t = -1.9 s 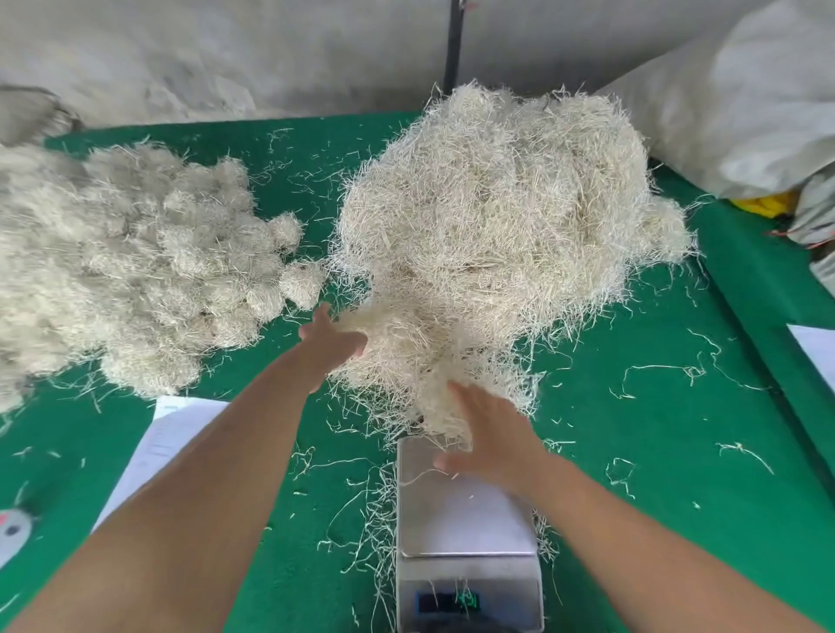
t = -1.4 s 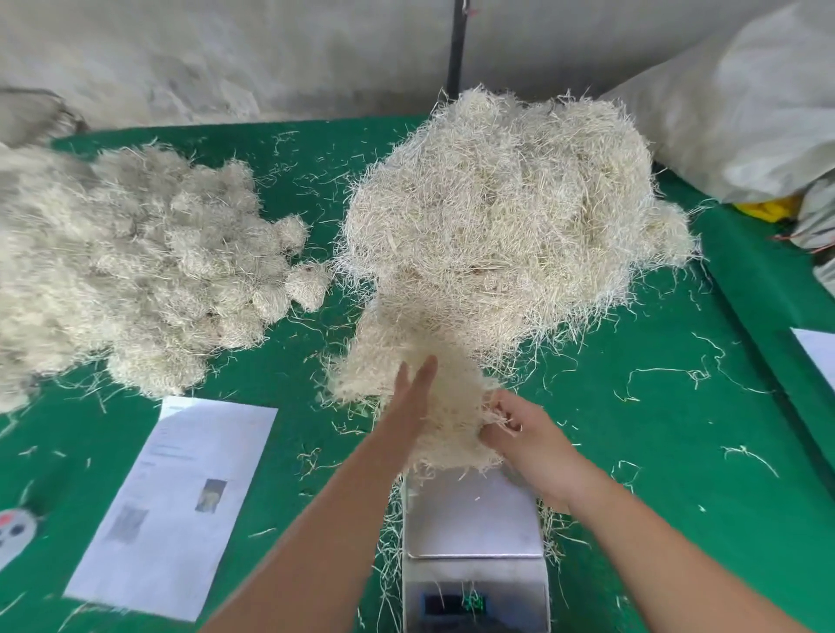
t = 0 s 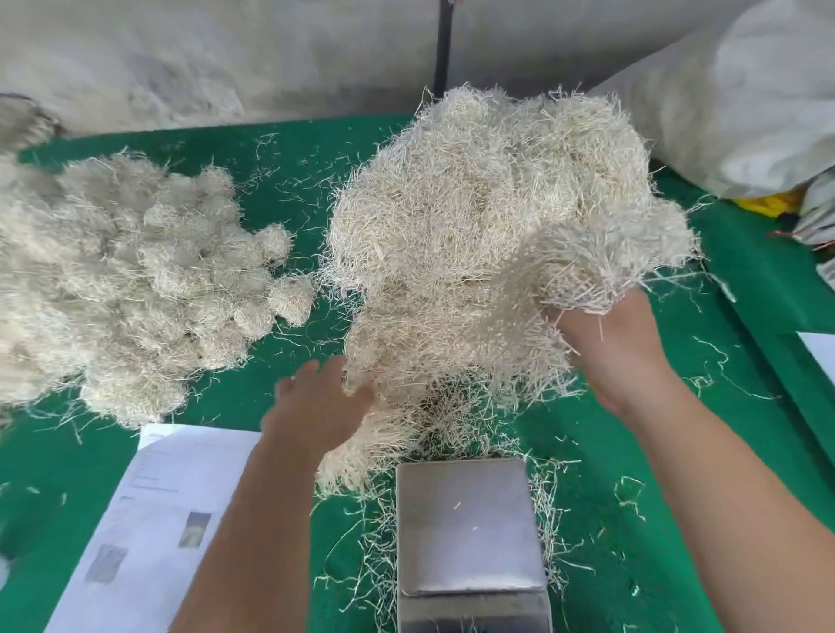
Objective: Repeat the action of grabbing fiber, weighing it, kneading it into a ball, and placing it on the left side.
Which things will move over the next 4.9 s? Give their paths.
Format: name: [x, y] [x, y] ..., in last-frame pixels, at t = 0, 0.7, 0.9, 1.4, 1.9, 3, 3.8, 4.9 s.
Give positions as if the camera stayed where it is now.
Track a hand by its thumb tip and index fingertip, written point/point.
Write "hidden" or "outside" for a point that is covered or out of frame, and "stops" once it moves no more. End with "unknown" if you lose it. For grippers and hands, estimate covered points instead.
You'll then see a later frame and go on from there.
clump of pale straw fiber: [568, 281] [445, 471] [462, 485] [465, 528] [472, 535] [457, 537] [468, 509] [485, 554]
left hand: [374, 379]/[340, 353] [427, 429]/[462, 437] [445, 461]/[449, 470] [402, 502]/[367, 457] [418, 518]/[414, 505] [418, 537]/[420, 517] [410, 505]/[389, 476] [435, 513]/[440, 466]
right hand: [539, 304]/[542, 293] [475, 524]/[484, 428] [491, 503]/[482, 466] [527, 537]/[510, 472] [541, 530]/[514, 478] [483, 560]/[474, 496] [530, 521]/[503, 473] [526, 503]/[515, 451]

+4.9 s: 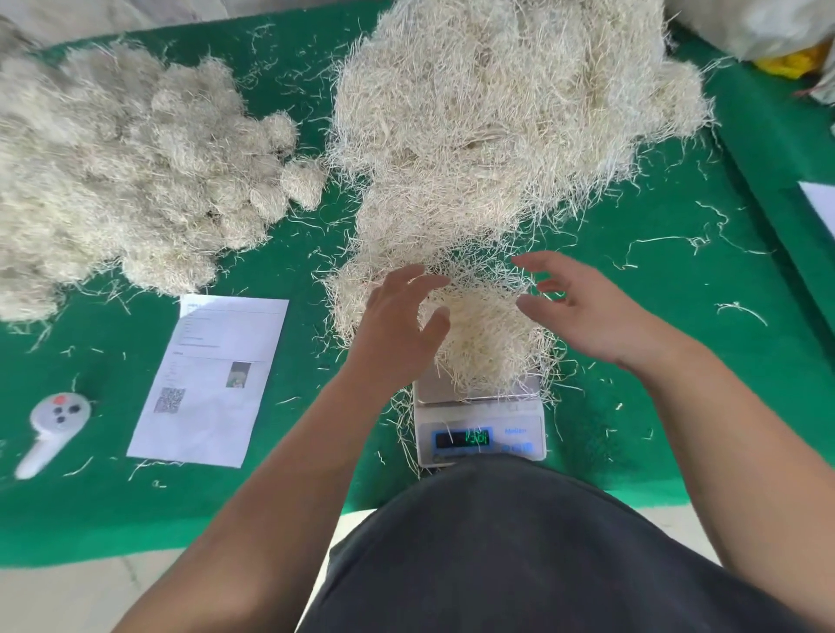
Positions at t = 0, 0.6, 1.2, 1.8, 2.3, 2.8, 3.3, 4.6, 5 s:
clump of pale straw fiber: [485, 339] [485, 339] [461, 243] hidden hidden hidden hidden outside outside
left hand: [443, 308]/[446, 275] [448, 314]/[455, 284] [477, 199]/[451, 215] outside unknown
right hand: [520, 296]/[512, 260] [515, 307]/[509, 267] [457, 272]/[449, 222] unknown

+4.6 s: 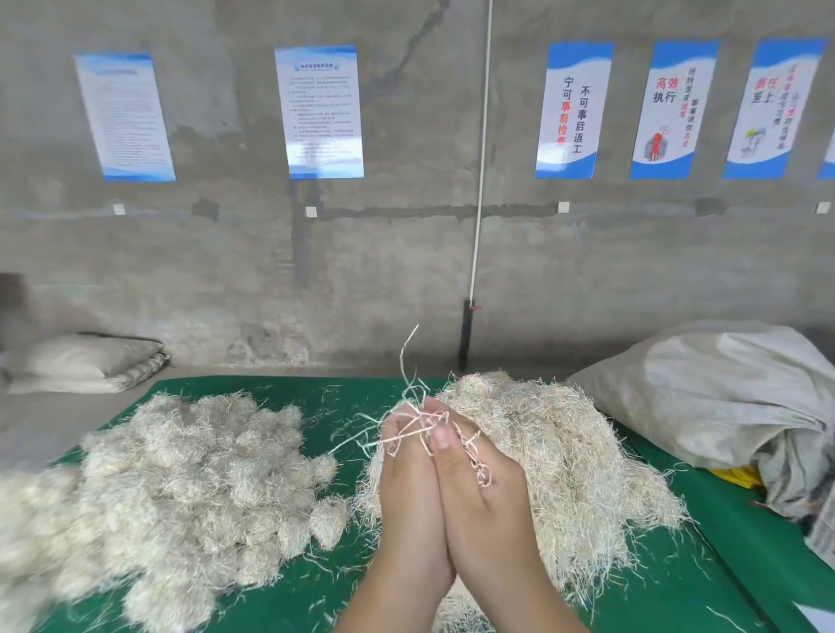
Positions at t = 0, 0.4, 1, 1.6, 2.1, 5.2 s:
clump of pale straw fiber: [433, 444] [485, 471] [445, 447] hidden hidden hidden
left hand: [425, 413]/[452, 434] [484, 442]/[504, 440] [468, 444]/[430, 429] [284, 508]/[258, 466] unknown
right hand: [435, 426]/[415, 406] [484, 405]/[468, 472] [452, 463]/[466, 423] [440, 561]/[441, 521] unknown

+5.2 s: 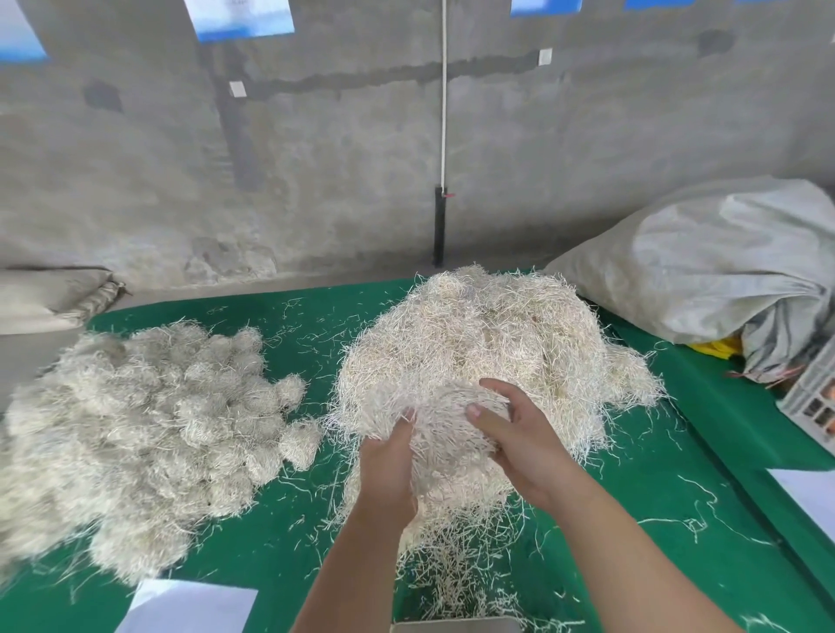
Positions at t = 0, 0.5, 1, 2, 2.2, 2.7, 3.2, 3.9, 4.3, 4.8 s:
clump of pale straw fiber: hidden [423, 425] [353, 387] [439, 436] [406, 416] [448, 537] outside outside stops

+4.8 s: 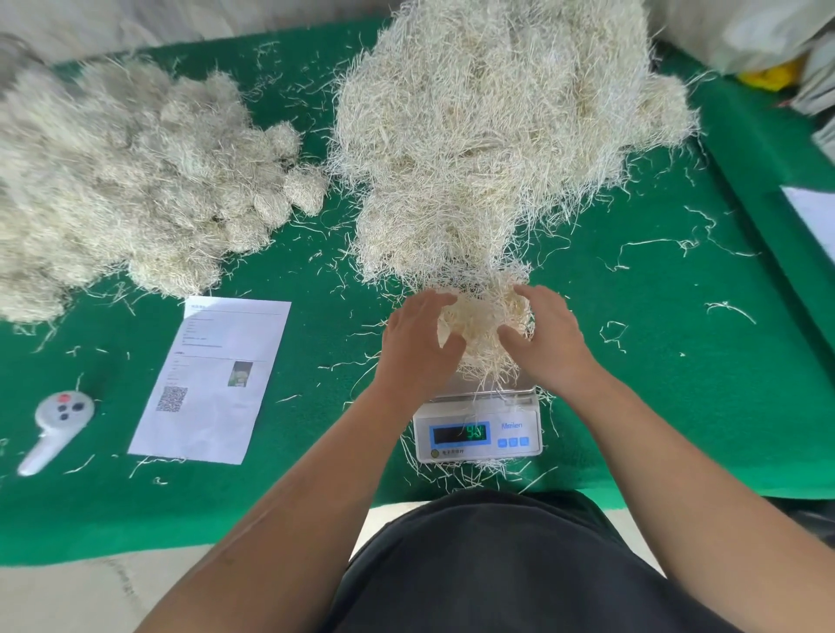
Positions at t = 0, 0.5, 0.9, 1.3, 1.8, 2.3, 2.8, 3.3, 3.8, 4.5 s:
clump of pale straw fiber: [483, 334] [473, 280] outside hidden hidden outside outside outside [434, 54] [268, 180]
left hand: [457, 332]/[453, 294] [473, 273]/[466, 270] outside unknown
right hand: [500, 328]/[517, 287] [472, 317]/[469, 273] outside unknown

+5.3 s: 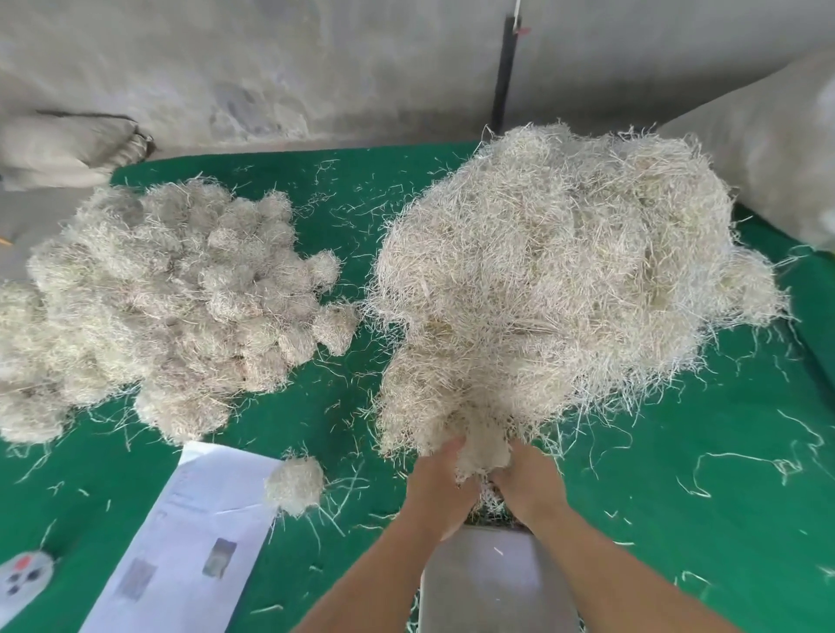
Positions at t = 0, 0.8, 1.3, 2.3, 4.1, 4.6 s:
clump of pale straw fiber: [480, 441] [526, 431] [480, 432] [501, 396] [466, 356] [436, 360]
left hand: [477, 479]/[463, 435] [500, 449]/[491, 422] [432, 478]/[436, 441] [403, 431]/[401, 418] [476, 378]/[473, 374] [421, 368]/[431, 355]
right hand: [492, 471]/[498, 465] [541, 452]/[532, 443] [522, 470]/[523, 440] [597, 393]/[609, 372] [495, 396]/[487, 368] [523, 386]/[524, 343]

